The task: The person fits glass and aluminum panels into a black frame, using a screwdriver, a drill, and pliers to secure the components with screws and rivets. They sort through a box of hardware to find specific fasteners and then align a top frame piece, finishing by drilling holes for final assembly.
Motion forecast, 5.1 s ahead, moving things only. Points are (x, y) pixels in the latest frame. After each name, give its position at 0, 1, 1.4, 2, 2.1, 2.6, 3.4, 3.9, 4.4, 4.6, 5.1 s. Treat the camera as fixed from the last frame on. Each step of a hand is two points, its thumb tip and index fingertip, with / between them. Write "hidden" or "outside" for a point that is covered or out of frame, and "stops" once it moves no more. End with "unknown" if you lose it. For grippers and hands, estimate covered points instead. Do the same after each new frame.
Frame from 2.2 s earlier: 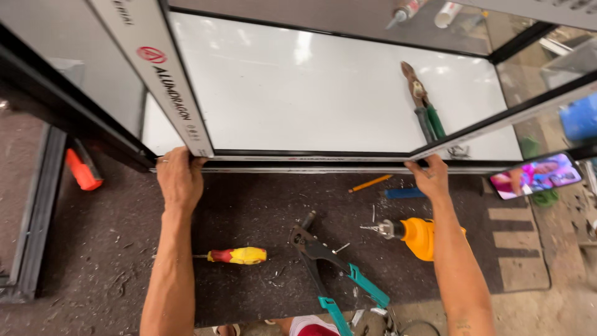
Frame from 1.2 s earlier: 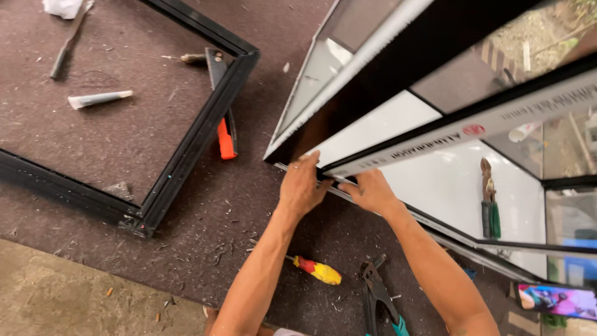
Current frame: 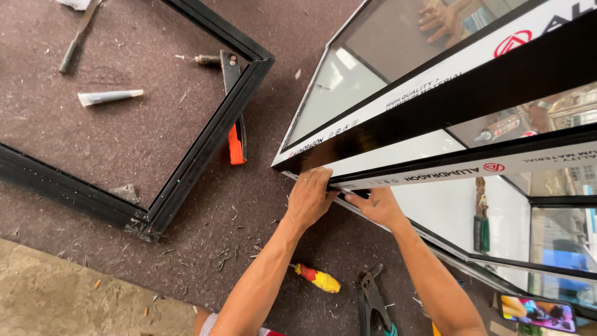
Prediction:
sliding glass door panel with white-taped aluminum frame: (518, 215) (544, 224) (522, 230) (515, 225) (516, 223) (510, 217) (503, 216) (503, 217) (513, 209) (517, 212) (499, 194)
left hand: (335, 192)/(330, 173) (334, 193)/(325, 175) (322, 194)/(320, 177) (317, 195)/(320, 176) (317, 195)/(320, 176) (314, 193)/(317, 176) (312, 192)/(316, 175) (312, 192)/(316, 174) (314, 189)/(316, 174) (314, 192)/(316, 177) (311, 188)/(317, 172)
right hand: (345, 198)/(348, 181) (350, 186)/(352, 180) (360, 183)/(353, 175) (351, 172)/(357, 174) (352, 172)/(356, 174) (347, 170)/(353, 172) (345, 167)/(351, 170) (346, 164)/(351, 167) (335, 180)/(344, 163) (349, 209)/(363, 191) (395, 220)/(397, 209)

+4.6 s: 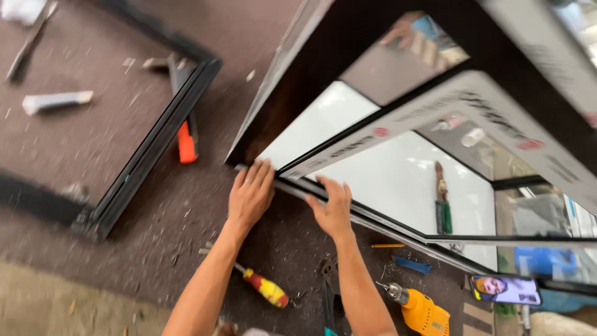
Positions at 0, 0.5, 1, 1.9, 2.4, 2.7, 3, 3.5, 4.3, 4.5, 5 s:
sliding glass door panel with white-taped aluminum frame: (452, 182) (444, 170) (442, 167) (419, 155) (427, 158) (427, 158) (418, 161) (420, 157) (377, 158) stops
left hand: (270, 181)/(270, 165) (268, 177)/(272, 160) (263, 177)/(266, 161) (243, 253)/(238, 241) (243, 255)/(243, 238) (277, 212)/(266, 194) (290, 160)/(252, 136) (291, 148)/(258, 122) (293, 259)/(288, 255) (279, 296)/(288, 270) (293, 279)/(292, 265)
right hand: (308, 195)/(320, 178) (356, 204)/(357, 194) (358, 204)/(361, 194) (336, 189)/(335, 180) (308, 278)/(304, 244) (323, 271)/(323, 256) (364, 269)/(366, 259) (361, 283)/(362, 274) (341, 331)/(368, 309) (336, 327)/(356, 304) (414, 319)/(425, 313)

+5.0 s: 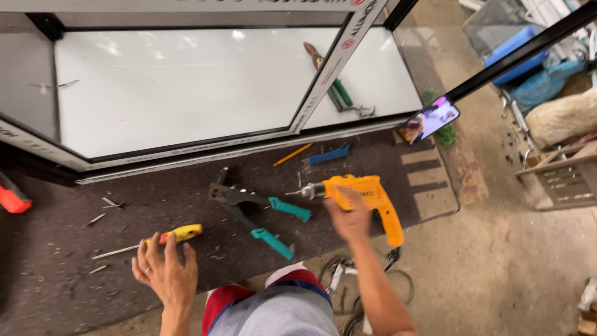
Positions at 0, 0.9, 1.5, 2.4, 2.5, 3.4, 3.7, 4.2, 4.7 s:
sliding glass door panel with white-taped aluminum frame: (177, 84) (177, 84) (292, 78) (349, 76) (349, 76) (381, 80) (401, 68) stops
black smartphone: (429, 120) (428, 132) (451, 154) (464, 174) (463, 173) (441, 175) (451, 170) (366, 151) (325, 147)
left hand: (186, 246)/(173, 236) (290, 137)/(264, 113) (399, 117)/(394, 84) (427, 118)/(430, 109) (423, 117)/(428, 111) (425, 122)/(432, 106) (395, 168)/(393, 155) (155, 290)/(146, 285) (19, 313)/(7, 308)
right hand: (331, 203)/(339, 191) (439, 133)/(435, 125) (459, 164)/(457, 155) (469, 188)/(468, 179) (469, 184)/(467, 177) (452, 179)/(444, 175) (459, 173)/(454, 169) (381, 153)/(380, 147) (344, 151)/(347, 143)

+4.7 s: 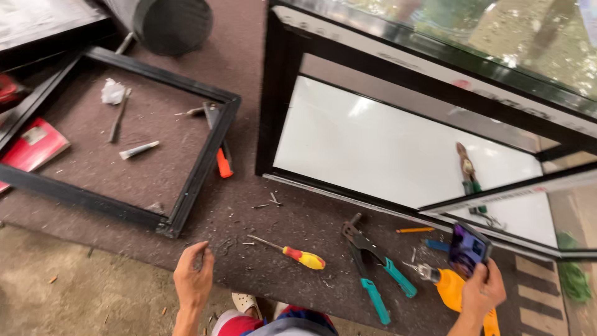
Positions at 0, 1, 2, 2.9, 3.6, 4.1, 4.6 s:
black smartphone: (468, 252) outside outside (65, 107) (105, 48) (211, 42) (230, 39)
left hand: (207, 250)/(204, 243) (250, 214)/(252, 210) outside (77, 77)/(72, 74) (94, 54)/(96, 47) (195, 43)/(198, 37) (219, 37)/(220, 32)
right hand: (483, 265)/(489, 259) outside (86, 236)/(76, 231) (351, 282)/(352, 273) (362, 275)/(364, 266) (367, 274)/(374, 263) (377, 283)/(387, 275)

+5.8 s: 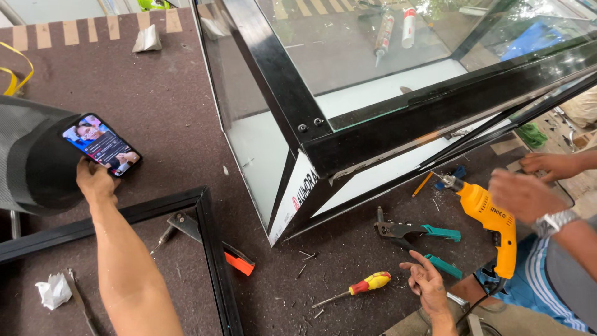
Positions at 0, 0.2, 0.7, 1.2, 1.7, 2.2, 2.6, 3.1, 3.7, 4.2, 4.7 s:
black smartphone: (102, 145) (98, 147) (83, 148) stops
left hand: (101, 160)/(87, 150) (96, 165)/(82, 152) (142, 242)/(137, 235) (252, 318)/(247, 308) (276, 314)/(271, 306) (274, 311)/(269, 305) (276, 309)/(271, 304) (276, 288)/(269, 285) (320, 276)/(317, 263) (334, 223)/(326, 214) (339, 219)/(333, 208)
right hand: (414, 266)/(411, 251) (412, 267)/(409, 253) (383, 273)/(383, 262) (380, 279)/(380, 270) (372, 303)/(374, 280) (365, 305)/(369, 279) (372, 298)/(373, 277) (386, 271)/(393, 247) (390, 263)/(392, 247) (388, 262)/(392, 253) (393, 260)/(397, 250)

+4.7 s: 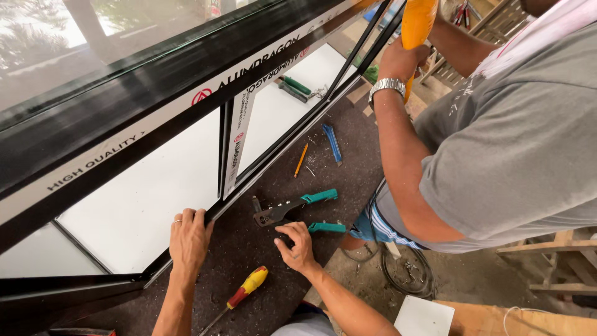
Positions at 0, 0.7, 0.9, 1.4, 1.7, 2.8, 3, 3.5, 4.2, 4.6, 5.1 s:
left hand: (212, 220)/(202, 211) (212, 219)/(201, 211) (213, 220)/(201, 212) (209, 221)/(200, 213) (213, 221)/(203, 214) (205, 231)/(203, 224) (205, 228)/(203, 221) (203, 229)/(200, 221) (147, 283)/(138, 265) (112, 288)/(101, 289) (112, 296)/(107, 296)
right hand: (277, 239)/(277, 228) (296, 202)/(297, 194) (297, 203)/(298, 195) (293, 203)/(294, 194) (294, 202)/(295, 194) (257, 187)/(247, 175) (257, 185)/(246, 176) (256, 185)/(247, 176) (254, 186)/(243, 174) stops

